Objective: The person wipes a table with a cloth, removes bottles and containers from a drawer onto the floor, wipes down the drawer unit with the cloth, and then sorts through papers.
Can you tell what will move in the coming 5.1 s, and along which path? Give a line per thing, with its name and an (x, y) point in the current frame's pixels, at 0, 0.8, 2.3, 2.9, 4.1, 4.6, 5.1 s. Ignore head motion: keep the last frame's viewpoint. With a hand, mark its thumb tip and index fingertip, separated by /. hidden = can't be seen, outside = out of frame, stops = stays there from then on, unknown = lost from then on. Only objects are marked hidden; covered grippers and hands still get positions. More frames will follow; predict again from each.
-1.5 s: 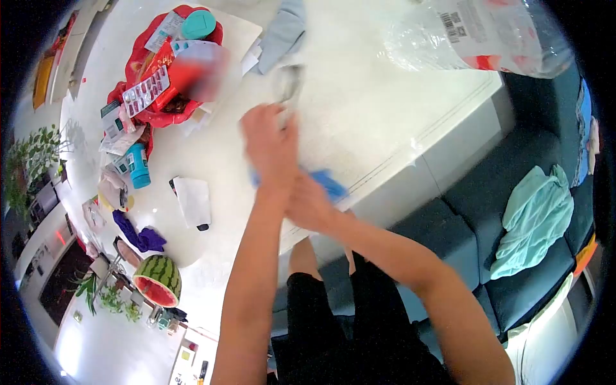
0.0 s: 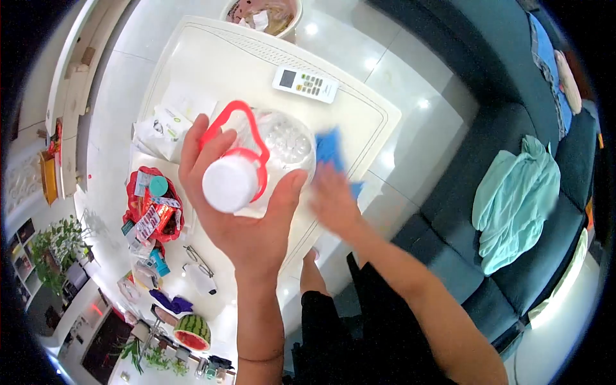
blue cleaning cloth: (332, 162) (238, 194) (324, 176) (249, 79) (216, 210) (256, 119) (265, 73)
large clear water bottle with red handle: (258, 159) (185, 290) stops
white air-conditioner remote: (305, 84) (305, 84) (288, 76) (245, 230) (248, 281) hidden hidden
grey sock: (206, 173) (206, 173) (315, 85) (250, 230) (248, 276) (239, 244) (229, 229)
left hand: (297, 165)/(225, 128) (167, 326)/(161, 321) (310, 91)/(310, 72) (256, 211)/(237, 225) (251, 264)/(242, 276) (249, 234)/(230, 244) (205, 137)/(183, 128)
right hand: (311, 203)/(312, 173) (252, 221)/(237, 209) (318, 206)/(299, 193) (245, 117)/(236, 94) (215, 237)/(201, 230) (266, 135)/(254, 124) (265, 97)/(254, 85)

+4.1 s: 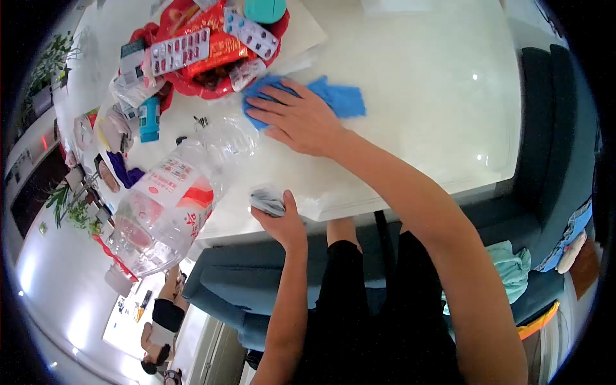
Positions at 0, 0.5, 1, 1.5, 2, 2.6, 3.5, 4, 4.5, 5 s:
blue cleaning cloth: (300, 99) (446, 63) (482, 44) (463, 9) outside hidden (481, 109) (454, 141) (463, 131) (506, 136)
grey sock: (269, 199) (294, 157) (305, 137) stops
white tissue sheet: (397, 6) (397, 6) (397, 6) outside outside outside outside outside outside outside
left hand: (287, 190)/(259, 195) (316, 155)/(279, 150) (406, 23)/outside outside outside outside outside (405, 58)/(399, 31) (366, 212)/(366, 198) (485, 125)/(484, 110)
right hand: (272, 131)/(255, 109) (438, 85)/(438, 64) (465, 57)/(465, 37) (454, 24)/(449, 2) outside unknown

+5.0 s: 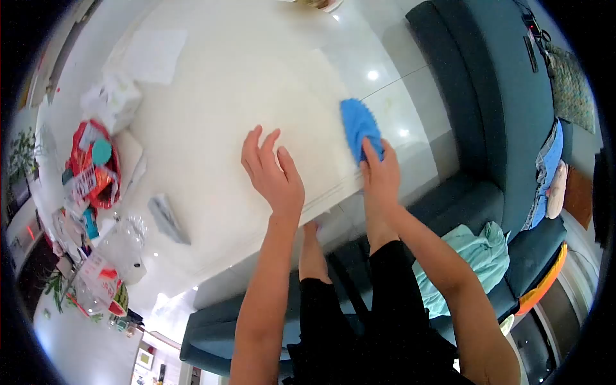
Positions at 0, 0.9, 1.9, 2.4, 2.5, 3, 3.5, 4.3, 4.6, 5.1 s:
blue cleaning cloth: (361, 130) outside (320, 105) (318, 167) (317, 178) (184, 276) (162, 287) (142, 293) (141, 293) (141, 288)
left hand: (281, 147)/(276, 132) (298, 91)/(273, 87) (292, 99)/(275, 94) (301, 212)/(306, 216) (298, 233)/(304, 237) (239, 311)/(244, 310) (208, 316)/(210, 316) (151, 314)/(154, 314) (142, 313)/(145, 313) (139, 298)/(141, 297)
right hand: (368, 156)/(370, 135) outside (337, 143)/(316, 125) (349, 187)/(328, 188) (341, 196)/(321, 203) (197, 277)/(192, 281) (171, 288)/(167, 291) (148, 300)/(143, 298) (147, 299)/(141, 296) (146, 296)/(139, 291)

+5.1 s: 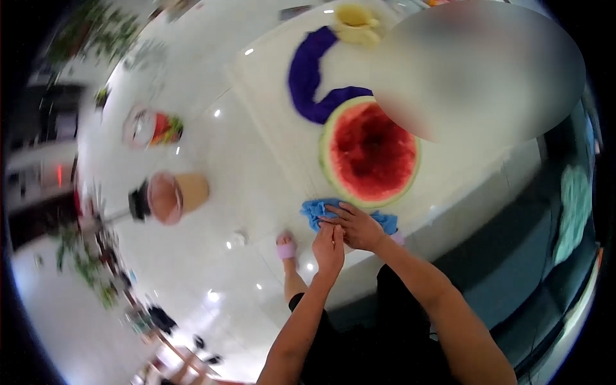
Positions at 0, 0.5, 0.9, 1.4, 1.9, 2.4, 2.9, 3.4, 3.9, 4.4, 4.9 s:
blue cleaning cloth: (337, 215) (340, 206) (404, 213) (376, 220) hidden hidden hidden hidden hidden hidden hidden
pale green bottle with white pump: hidden hidden (331, 201) (331, 201) (331, 201) (331, 208) (369, 222) stops
teal bottle with silver pump: hidden hidden (379, 183) (379, 183) (379, 183) (379, 193) (384, 227) stops
lime green bottle with white cap: hidden hidden (348, 193) (348, 193) (348, 193) (348, 193) (348, 193) (348, 193) (330, 237) (291, 213) (294, 216)
dark red bottle with red cap: hidden hidden (363, 186) (363, 186) (363, 186) (363, 186) (363, 186) (365, 190) (342, 230) (325, 258) (325, 258)
dark blue box: hidden hidden hidden (336, 186) (336, 186) (336, 186) (336, 186) (336, 186) (336, 186) (336, 186) (332, 235)
left hand: (339, 226)/(339, 229) (322, 231)/(319, 229) (305, 237)/(301, 239) (280, 238)/(276, 240) unknown
right hand: (337, 235)/(323, 222) (328, 228)/(338, 211) (382, 226)/(395, 221) (384, 225)/(385, 217) unknown

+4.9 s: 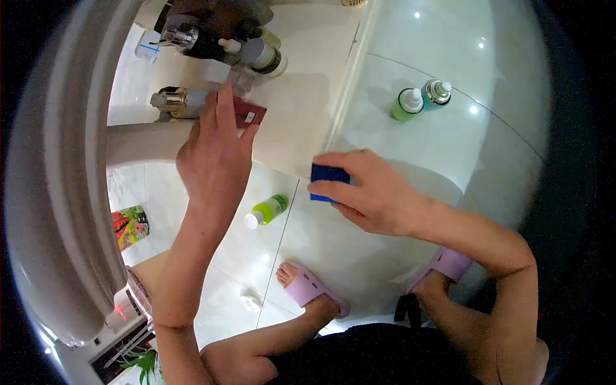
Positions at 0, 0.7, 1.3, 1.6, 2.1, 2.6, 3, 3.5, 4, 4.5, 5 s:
dark blue box: (329, 183) (344, 179) stops
red box: (244, 114) (312, 215) (306, 226) stops
small jar with silver lid: (258, 54) (251, 53) (360, 144) (368, 159) (368, 152) stops
jar with dark green lid: (274, 64) (274, 64) (274, 64) (285, 95) (351, 218) stops
small yellowish bottle with dark green cap: (262, 36) (262, 36) (262, 36) (262, 36) (265, 44) (260, 56) (375, 153) (394, 154) (392, 154) stops
square glass bottle with white cap: (229, 75) (229, 75) (229, 75) (229, 75) (229, 75) (229, 75) (235, 79) (306, 180) (318, 206) stops
tall white bottle with gold pump: (181, 102) (181, 102) (181, 102) (181, 102) (181, 102) (181, 102) (181, 102) (181, 102) (181, 102) (191, 101) (340, 11)
left hand: (248, 129)/(232, 89) (301, 229)/(306, 206) (286, 128)/(279, 98) (293, 112)/(289, 83) (349, 236)/(359, 219) (267, 133)/(264, 112) (214, 68)/(215, 57) (272, 211)/(272, 194) (309, 219)/(304, 205) (258, 199)/(258, 192) (246, 90)/(245, 74)
right hand: (336, 199)/(316, 186) (256, 64)/(256, 28) (370, 158)/(367, 128) (374, 157)/(363, 134) (278, 59)/(273, 29) (266, 70)/(264, 46) (377, 163)/(369, 141) (399, 165)/(391, 140) (266, 99)/(241, 90) (213, 118)/(197, 93) (339, 49)/(325, 4)

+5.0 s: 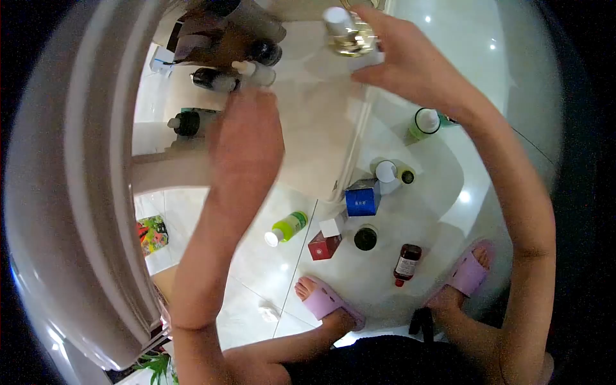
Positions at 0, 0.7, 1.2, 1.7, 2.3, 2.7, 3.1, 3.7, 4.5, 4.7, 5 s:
tall white bottle with gold pump: (354, 37) (404, 65) stops
white dropper bottle and dark bottle: (259, 64) (255, 62) (248, 72) (279, 64) (384, 273) (392, 245) (388, 233) hidden hidden hidden hidden
tall frosted bottle with dark green cap: (245, 17) (245, 17) (229, 11) (274, 21) (419, 236) (414, 223) (403, 220) (408, 209) stops
frosted pump bottle with dark green collar: (191, 122) (191, 122) (191, 122) (191, 122) (191, 122) (191, 122) (191, 122) (191, 122) (221, 120) (254, 121) (276, 120)
slim teal box: hidden (203, 110) (203, 110) (203, 110) (203, 110) (203, 110) (203, 110) (203, 110) (204, 132) (227, 132) (240, 124)
left hand: (264, 116)/(262, 100) (267, 51)/(233, 51) (264, 57)/(247, 53) (296, 62)/(282, 49) (389, 288)/(395, 248) (400, 254)/(398, 229) (402, 236)/(402, 218) (378, 244)/(382, 219) (264, 191)/(256, 169) (267, 177)/(246, 145) (261, 146)/(246, 105)
right hand: (355, 75)/(339, 27) (415, 61)/(407, 32) (238, 35)/(249, 3) (278, 41)/(286, 11) (416, 244)/(409, 212) (414, 229)/(404, 204) (418, 217)/(398, 193) (245, 123)/(216, 110) (244, 143)/(213, 116) (279, 141)/(241, 111) (297, 143)/(266, 110)

